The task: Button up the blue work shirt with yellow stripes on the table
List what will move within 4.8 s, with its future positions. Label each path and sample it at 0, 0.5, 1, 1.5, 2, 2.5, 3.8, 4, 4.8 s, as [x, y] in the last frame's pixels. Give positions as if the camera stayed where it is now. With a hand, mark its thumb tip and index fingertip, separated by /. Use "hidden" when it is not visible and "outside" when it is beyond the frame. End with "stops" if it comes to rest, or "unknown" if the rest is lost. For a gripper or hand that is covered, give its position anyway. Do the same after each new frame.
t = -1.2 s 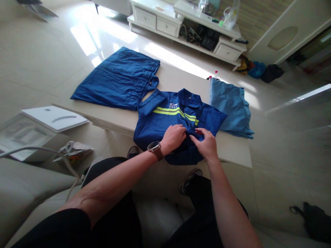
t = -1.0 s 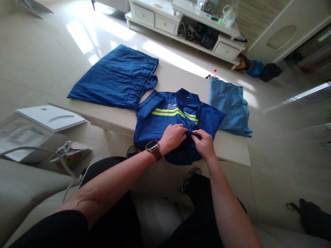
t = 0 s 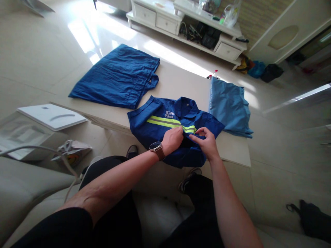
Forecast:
blue work shirt with yellow stripes: [179, 126] [178, 126] [178, 128] [178, 135] [178, 136] [178, 137] [176, 146] [184, 147] [211, 130]
left hand: [181, 134]/[181, 135] [184, 135]/[187, 138] [183, 138]/[179, 135] [182, 134]/[183, 135] [184, 135]/[185, 139] [184, 136]/[186, 141] [150, 130]/[149, 129] [151, 134]/[150, 131] [164, 45]/[161, 41]
right hand: [191, 135]/[197, 134] [193, 135]/[190, 135] [197, 134]/[195, 132] [187, 138]/[191, 131] [193, 135]/[191, 133] [195, 135]/[191, 136] [210, 148]/[213, 147] [224, 154]/[227, 154] [298, 83]/[301, 83]

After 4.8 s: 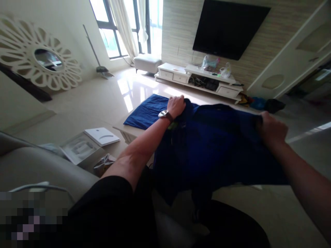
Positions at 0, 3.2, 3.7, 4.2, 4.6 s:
blue work shirt with yellow stripes: [215, 148] [186, 140] [186, 140] [187, 140] [189, 142]
right hand: [255, 119]/[259, 119] [152, 166]/[151, 160] [204, 176]/[205, 177] [196, 165]/[196, 164] [199, 165]/[198, 162]

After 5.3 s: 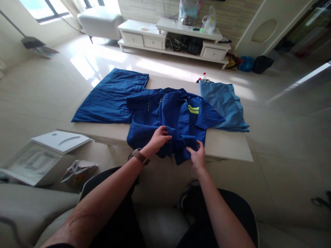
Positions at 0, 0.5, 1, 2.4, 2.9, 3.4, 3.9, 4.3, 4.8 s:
left hand: [174, 137]/[168, 129] [179, 137]/[170, 133] [182, 159]/[182, 150] [179, 148]/[180, 149] [178, 148]/[181, 148] [179, 150]/[183, 149] [181, 152]/[183, 149] [182, 153]/[183, 152] [182, 151]/[179, 153]
right hand: [187, 146]/[194, 141] [177, 152]/[176, 150] [183, 146]/[183, 147] [181, 149]/[182, 149] [180, 149]/[181, 150] [181, 150]/[182, 153] [181, 151]/[181, 153] [183, 151]/[182, 150] [183, 156]/[178, 155]

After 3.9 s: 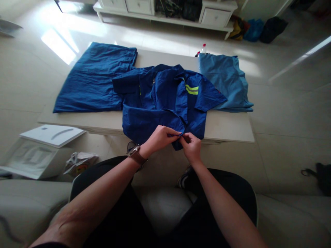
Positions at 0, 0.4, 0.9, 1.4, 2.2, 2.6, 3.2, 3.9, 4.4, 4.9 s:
left hand: [180, 137]/[182, 134] [180, 138]/[182, 138] [181, 137]/[177, 138] [179, 136]/[174, 140] [171, 145]/[168, 147] [167, 131]/[164, 129] [168, 124]/[166, 125] [169, 128]/[167, 129] [163, 129]/[164, 123] [162, 137]/[164, 135]
right hand: [179, 136]/[180, 139] [182, 136]/[181, 135] [182, 141]/[176, 141] [176, 144]/[172, 142] [173, 138]/[174, 138] [180, 137]/[181, 131] [185, 133]/[183, 132] [181, 135]/[184, 130] [184, 136]/[190, 130] [171, 145]/[167, 136]

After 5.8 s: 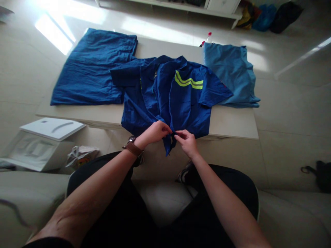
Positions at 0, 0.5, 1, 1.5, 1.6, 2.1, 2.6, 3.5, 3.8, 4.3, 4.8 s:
blue work shirt with yellow stripes: [168, 96] [168, 97] [168, 97] [170, 99] [170, 101] [165, 103] stops
left hand: [167, 133]/[171, 134] [178, 133]/[176, 134] [174, 132]/[175, 134] [175, 128]/[177, 131] [175, 128]/[177, 130] [168, 129]/[172, 128] [171, 131]/[177, 124] [171, 134]/[179, 122] [171, 135]/[180, 123] [182, 133]/[178, 132] [176, 134]/[177, 133]
right hand: [174, 135]/[174, 133] [175, 134]/[176, 129] [177, 133]/[179, 129] [174, 133]/[177, 131] [174, 133]/[177, 130] [182, 131]/[184, 127] [182, 130]/[181, 128] [179, 132]/[178, 131] [176, 134]/[177, 133] [181, 134]/[177, 137] [180, 131]/[181, 132]

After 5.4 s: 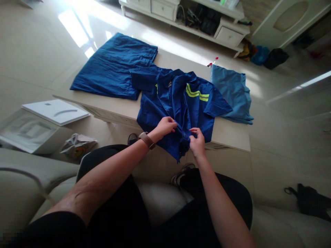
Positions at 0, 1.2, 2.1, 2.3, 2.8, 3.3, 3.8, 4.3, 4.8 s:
left hand: [176, 127]/[176, 126] [176, 125]/[176, 127] [182, 128]/[181, 130] [182, 128]/[181, 129] [183, 128]/[185, 130] [184, 129]/[186, 132] [184, 131]/[186, 132] [185, 131]/[186, 128] [184, 132]/[186, 127]

